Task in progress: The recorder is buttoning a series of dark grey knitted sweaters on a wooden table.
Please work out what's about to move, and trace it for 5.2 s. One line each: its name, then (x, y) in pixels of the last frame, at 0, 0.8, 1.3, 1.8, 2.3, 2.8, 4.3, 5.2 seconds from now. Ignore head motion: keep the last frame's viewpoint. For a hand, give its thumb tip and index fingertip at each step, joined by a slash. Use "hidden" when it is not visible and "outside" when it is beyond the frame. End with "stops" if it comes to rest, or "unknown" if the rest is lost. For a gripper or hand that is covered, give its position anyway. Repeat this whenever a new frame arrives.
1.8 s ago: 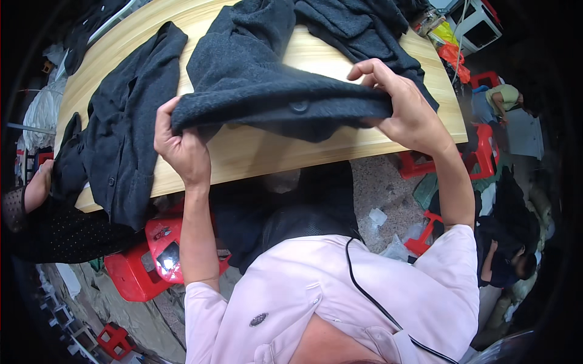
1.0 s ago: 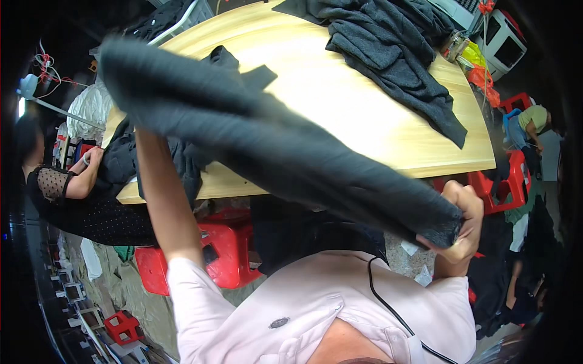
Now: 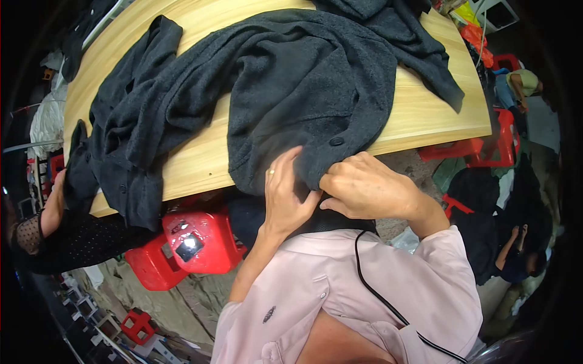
dark grey knitted buttoned sweater: (287, 96) (285, 94) (260, 97) (276, 96) (294, 103) (301, 98) (280, 105) (274, 71)
left hand: (318, 186)/(304, 152) (297, 238)/(301, 218) (290, 111)/(301, 85) (216, 146)/(220, 128) (278, 189)/(290, 165) (249, 72)/(243, 58) (212, 201)/(210, 201) (145, 61)/(145, 47)
right hand: (321, 200)/(335, 187) (353, 76)/(356, 63) (280, 31)/(279, 28) (405, 23)/(400, 6) (311, 208)/(317, 189) (322, 198)/(336, 172) (439, 76)/(436, 85) outside

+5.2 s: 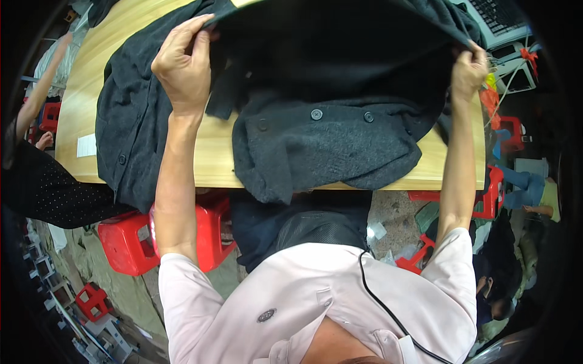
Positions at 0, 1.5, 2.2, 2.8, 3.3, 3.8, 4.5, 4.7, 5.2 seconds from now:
dark grey knitted buttoned sweater: (328, 91) (341, 97) (314, 105) (317, 110) (316, 110) (332, 105) (334, 99) (334, 101) (330, 107)
left hand: (203, 29)/(211, 14) (229, 117)/(230, 117) (244, 134)/(239, 130) (251, 145)/(247, 135) (235, 136)/(239, 131) (271, 132)/(270, 115) (243, 108)/(244, 104) (248, 103)/(247, 106) (258, 115)/(261, 114)
right hand: (466, 45)/(464, 36) (243, 134)/(249, 132) (259, 146)/(257, 143) (258, 139)/(263, 140) (253, 140)/(255, 138) (300, 132)/(301, 129) (267, 126)/(268, 119) (263, 128)/(266, 121) (271, 136)/(276, 134)

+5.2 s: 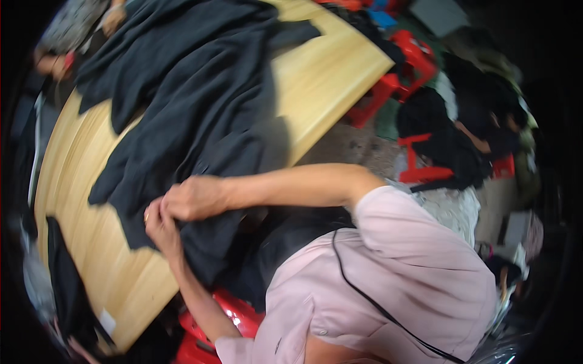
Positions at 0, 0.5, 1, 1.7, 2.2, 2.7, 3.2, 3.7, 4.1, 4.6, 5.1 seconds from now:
dark grey knitted buttoned sweater: (196, 146) (182, 170) (183, 171) (178, 175) (183, 181) (182, 190) (195, 176) (195, 179) (196, 179) stops
left hand: (161, 202)/(164, 199) (167, 193)/(167, 195) (184, 209)/(175, 200) (184, 208)/(177, 202) (192, 208)/(177, 207) (172, 226)/(167, 220) (193, 182)/(186, 177) (206, 186)/(200, 180) (192, 180)/(197, 176) (205, 184)/(205, 180) (218, 190)/(209, 185)
right hand: (174, 210)/(176, 206) (183, 200)/(177, 199) (185, 200)/(185, 199) (188, 195)/(176, 193) (192, 195)/(190, 194) (197, 200)/(187, 192) (228, 187)/(218, 178) (225, 183)/(215, 180) (219, 179)/(216, 178) (221, 178)/(212, 178) (217, 181)/(220, 176)

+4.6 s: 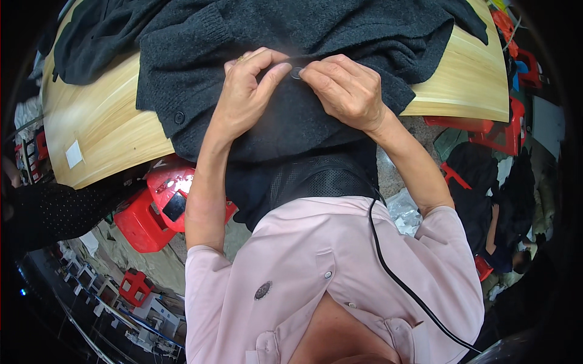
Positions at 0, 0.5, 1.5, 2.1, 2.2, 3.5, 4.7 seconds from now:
dark grey knitted buttoned sweater: (282, 64) (279, 62) (273, 63) (267, 57) (265, 55) (305, 54) (278, 63)
left hand: (287, 70)/(288, 66) (295, 86)/(290, 74) (282, 84)/(283, 76) (274, 72)/(279, 66) (276, 74)/(282, 68) (326, 50)/(322, 47) (334, 75)/(336, 67)
right hand: (310, 78)/(305, 72) (303, 77)/(310, 75) (307, 81)/(302, 63) (301, 65)/(299, 61) (301, 64)/(299, 60) (347, 93)/(346, 81) (350, 72)/(357, 78)

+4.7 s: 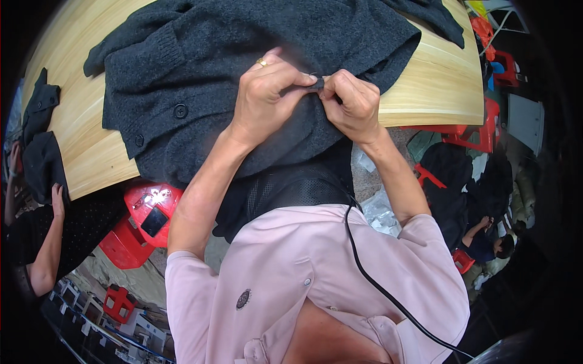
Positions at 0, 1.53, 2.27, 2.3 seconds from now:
dark grey knitted buttoned sweater: (251, 82) (78, 75) (77, 83) (77, 83)
left hand: (307, 88)/(309, 81) (142, 77)/(129, 60) (143, 84)/(118, 68) (143, 84)/(118, 68)
right hand: (323, 86)/(330, 92) (356, 140)/(360, 146) (338, 177)/(338, 163) (337, 175)/(341, 159)

